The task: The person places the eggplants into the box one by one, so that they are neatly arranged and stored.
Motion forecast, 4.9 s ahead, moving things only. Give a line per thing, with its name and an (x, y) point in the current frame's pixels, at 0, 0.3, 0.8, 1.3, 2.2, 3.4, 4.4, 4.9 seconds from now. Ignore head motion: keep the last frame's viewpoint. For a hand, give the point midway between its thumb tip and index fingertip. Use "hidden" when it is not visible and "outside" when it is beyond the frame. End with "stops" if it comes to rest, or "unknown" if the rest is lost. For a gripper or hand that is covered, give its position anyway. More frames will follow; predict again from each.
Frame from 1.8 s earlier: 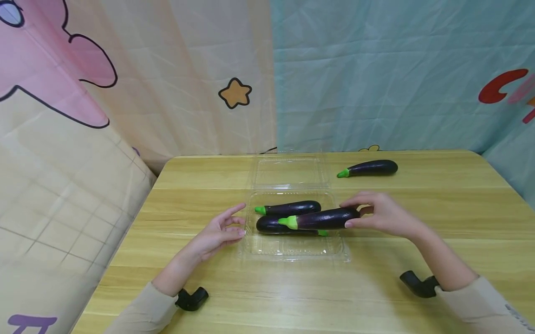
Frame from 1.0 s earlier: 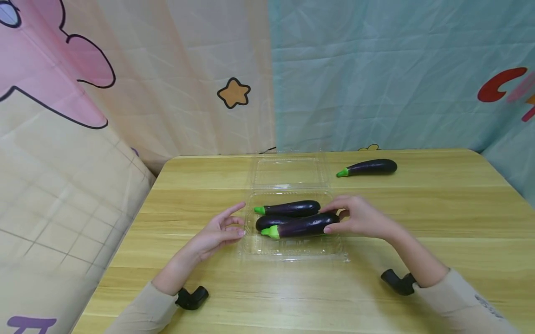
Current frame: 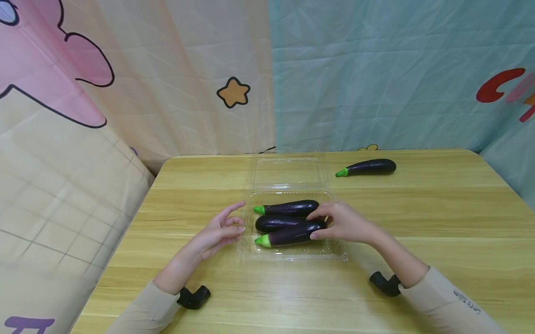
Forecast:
right hand: (307, 230) (307, 232) (307, 236) (306, 238) (324, 214) (383, 183) (389, 163) (382, 161)

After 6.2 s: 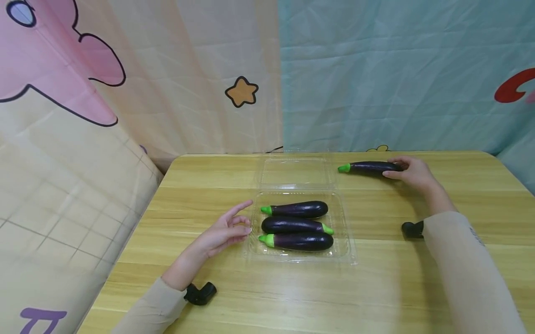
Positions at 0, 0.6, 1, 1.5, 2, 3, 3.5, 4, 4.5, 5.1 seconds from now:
purple eggplant with green stem: (373, 167) (376, 169) (379, 168) (382, 170) (384, 173) (365, 181) (350, 186) (336, 191) (322, 194) (309, 199)
right hand: (385, 166) (389, 167) (394, 168) (399, 168) (401, 172) (383, 180) (366, 186) (351, 190) (336, 193) (321, 198)

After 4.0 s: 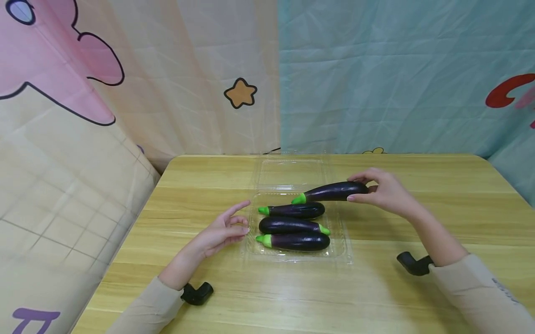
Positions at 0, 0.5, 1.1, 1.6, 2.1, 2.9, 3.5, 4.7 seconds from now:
purple eggplant with green stem: (333, 192) (320, 195) (306, 200) (298, 206) (293, 210) stops
right hand: (348, 191) (333, 194) (318, 199) (309, 205) (305, 210) (313, 210) (335, 191) (338, 188)

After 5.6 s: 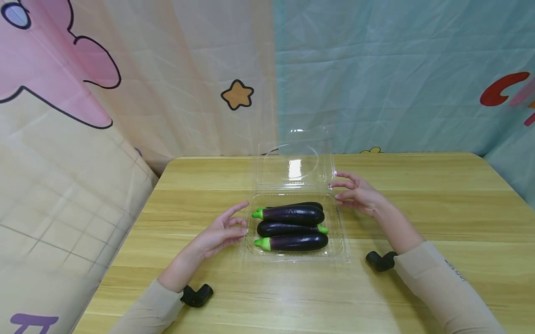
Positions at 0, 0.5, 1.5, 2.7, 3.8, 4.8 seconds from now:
clear plastic clamshell box: (294, 202) (294, 200) (296, 215) (295, 221) stops
right hand: (334, 186) (336, 187) (338, 195) (338, 197) (345, 227) (342, 228)

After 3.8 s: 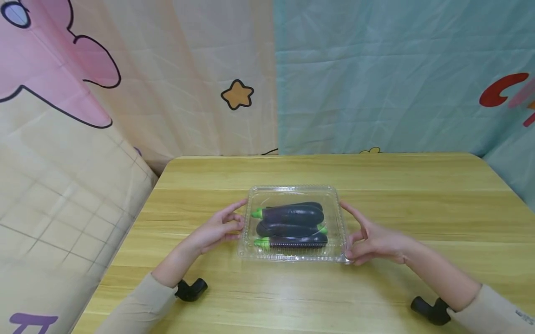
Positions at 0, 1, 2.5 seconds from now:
left hand: (242, 214) (243, 226) (244, 227)

